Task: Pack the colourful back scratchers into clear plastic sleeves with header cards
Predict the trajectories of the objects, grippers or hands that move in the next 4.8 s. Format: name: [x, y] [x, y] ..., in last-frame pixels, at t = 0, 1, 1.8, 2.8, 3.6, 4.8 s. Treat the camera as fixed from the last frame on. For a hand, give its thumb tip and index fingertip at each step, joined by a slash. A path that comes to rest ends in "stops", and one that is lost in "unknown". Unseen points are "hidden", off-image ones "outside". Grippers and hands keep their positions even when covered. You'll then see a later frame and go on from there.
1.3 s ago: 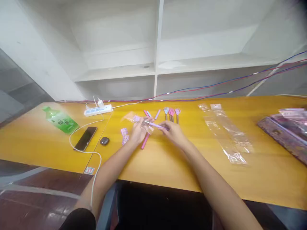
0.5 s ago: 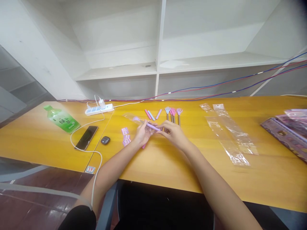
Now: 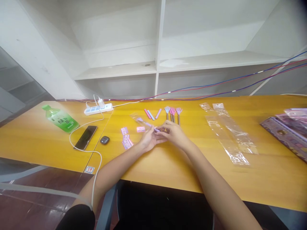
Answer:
purple back scratcher: [148, 125] [147, 124] [154, 120] [151, 116] stops
clear plastic sleeve: [145, 123] [144, 122] [153, 116] [148, 113] stops
left hand: [154, 124]/[161, 129] [151, 123]/[156, 127] [157, 128]/[159, 130] [159, 127]/[164, 123] [162, 130]/[160, 124] [160, 128]/[159, 123]
right hand: [158, 132]/[156, 129] [159, 131]/[159, 132] [159, 128]/[159, 130] [159, 128]/[162, 124] [160, 127]/[162, 128] [159, 128]/[163, 135]

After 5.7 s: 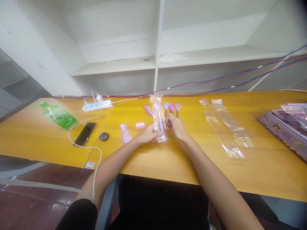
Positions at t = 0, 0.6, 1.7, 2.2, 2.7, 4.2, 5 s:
purple back scratcher: [160, 121] [162, 139] [154, 143] [155, 145] [154, 144] [166, 161] [165, 159]
clear plastic sleeve: [159, 119] [161, 134] [154, 141] [154, 143] [153, 140] [165, 156] [165, 156]
pink header card: [140, 125] [140, 125] hidden hidden hidden [163, 124] [160, 129]
left hand: [165, 133]/[166, 128] [155, 120]/[154, 119] [144, 114]/[143, 115] [146, 116]/[145, 109] [145, 119]/[144, 108] [150, 119]/[162, 121] [150, 119]/[161, 119]
right hand: [169, 114]/[167, 124] [156, 125]/[155, 124] unknown

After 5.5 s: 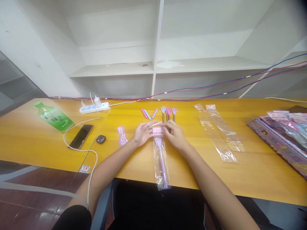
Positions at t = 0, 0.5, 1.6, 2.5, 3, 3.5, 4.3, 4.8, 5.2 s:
purple back scratcher: [162, 160] [162, 158] [159, 156] [164, 142] hidden hidden hidden hidden hidden
clear plastic sleeve: [161, 158] [162, 156] [158, 154] [164, 142] hidden hidden hidden hidden hidden
pink handle grip: [130, 143] [130, 143] [130, 143] [130, 143] [130, 143] [130, 143] [145, 138] [153, 135] [146, 129]
pink claw with telescopic metal rod: [169, 114] [169, 114] [169, 114] [169, 114] [169, 114] [169, 114] [169, 114] [176, 115] [177, 115]
left hand: [148, 123]/[158, 121] [159, 131]/[157, 120] [156, 128]/[147, 126] [152, 126]/[153, 125] [158, 131]/[158, 134] [159, 139]/[161, 142] [145, 133]/[142, 133] [153, 130]/[152, 131] [146, 128]/[148, 125]
right hand: [163, 128]/[160, 125] [162, 126]/[160, 122] [157, 128]/[158, 129] [165, 146]/[165, 143] unknown

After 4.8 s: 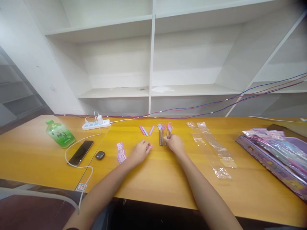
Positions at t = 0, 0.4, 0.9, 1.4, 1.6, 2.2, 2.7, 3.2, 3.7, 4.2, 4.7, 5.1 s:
pink handle grip: [149, 149] [143, 143] [143, 142] [141, 142] [141, 142] [142, 144] [137, 141] [136, 144] [137, 146] stops
pink claw with telescopic metal rod: [169, 132] [168, 132] [166, 134] [166, 136] [166, 136] [165, 136] [158, 134] [156, 140] [153, 143] [151, 145] stops
left hand: [151, 146]/[150, 148] [144, 143]/[146, 141] [143, 143]/[145, 143] [143, 143]/[145, 142] [142, 143]/[145, 141] [143, 145]/[146, 143] [141, 142]/[142, 140] [132, 138]/[138, 141] [132, 139]/[138, 142] [132, 139]/[138, 143] [133, 140]/[139, 143] [142, 144]/[141, 145]
right hand: [165, 137]/[168, 141] [159, 132]/[159, 135] [159, 133]/[158, 137] [157, 135]/[154, 140] [157, 135]/[153, 140] [155, 137]/[151, 141] [170, 128]/[163, 129] [163, 132]/[165, 138] [158, 135]/[158, 142] [154, 137]/[155, 145] [152, 138]/[154, 146] [150, 143]/[156, 146]

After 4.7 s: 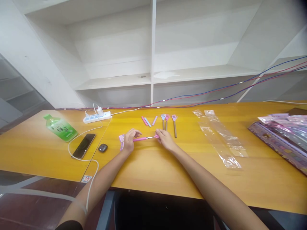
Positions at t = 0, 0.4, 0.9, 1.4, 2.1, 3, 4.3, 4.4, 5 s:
pink handle grip: [140, 139] [141, 137] [140, 128] hidden hidden [145, 124] hidden hidden hidden
pink claw with telescopic metal rod: [153, 137] [153, 136] [151, 126] [167, 121] [179, 129] [163, 122] [173, 125] [180, 131] [178, 133]
left hand: [135, 132]/[142, 135] [145, 135]/[144, 136] [148, 129]/[145, 129] [119, 126]/[115, 128] [117, 131]/[114, 132] [146, 127]/[146, 125] [117, 129]/[115, 130] [114, 131]/[112, 132] [117, 132]/[113, 132]
right hand: [156, 129]/[158, 137] [154, 134]/[160, 137] [153, 127]/[156, 127] [204, 119]/[206, 122] [233, 129]/[241, 133] [173, 123]/[173, 123] [224, 125]/[224, 126] [239, 129]/[241, 132] [237, 134]/[242, 140]

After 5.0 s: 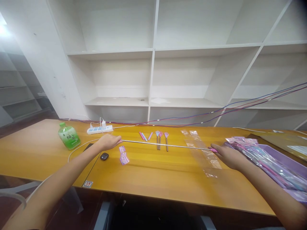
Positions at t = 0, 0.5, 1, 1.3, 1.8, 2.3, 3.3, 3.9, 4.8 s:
pink handle grip: hidden hidden hidden hidden hidden [118, 149] hidden hidden [147, 147]
pink claw with telescopic metal rod: [169, 145] [170, 138] [157, 141] [157, 141] [158, 142] [169, 152] [167, 141] [153, 144] [158, 142]
left hand: [121, 141]/[117, 141] [131, 137]/[127, 137] [152, 143]/[149, 138] [151, 144]/[148, 139] [153, 144]/[148, 140] [119, 151]/[116, 151] [122, 142]/[118, 144] [149, 145]/[144, 145] [148, 147]/[147, 147]
right hand: [211, 149]/[215, 153] [200, 139]/[199, 141] [161, 138]/[162, 140] [160, 141]/[161, 139] [160, 140]/[161, 141] [209, 153]/[210, 155] [205, 139]/[207, 143] [155, 140]/[157, 142] [189, 149]/[194, 150]

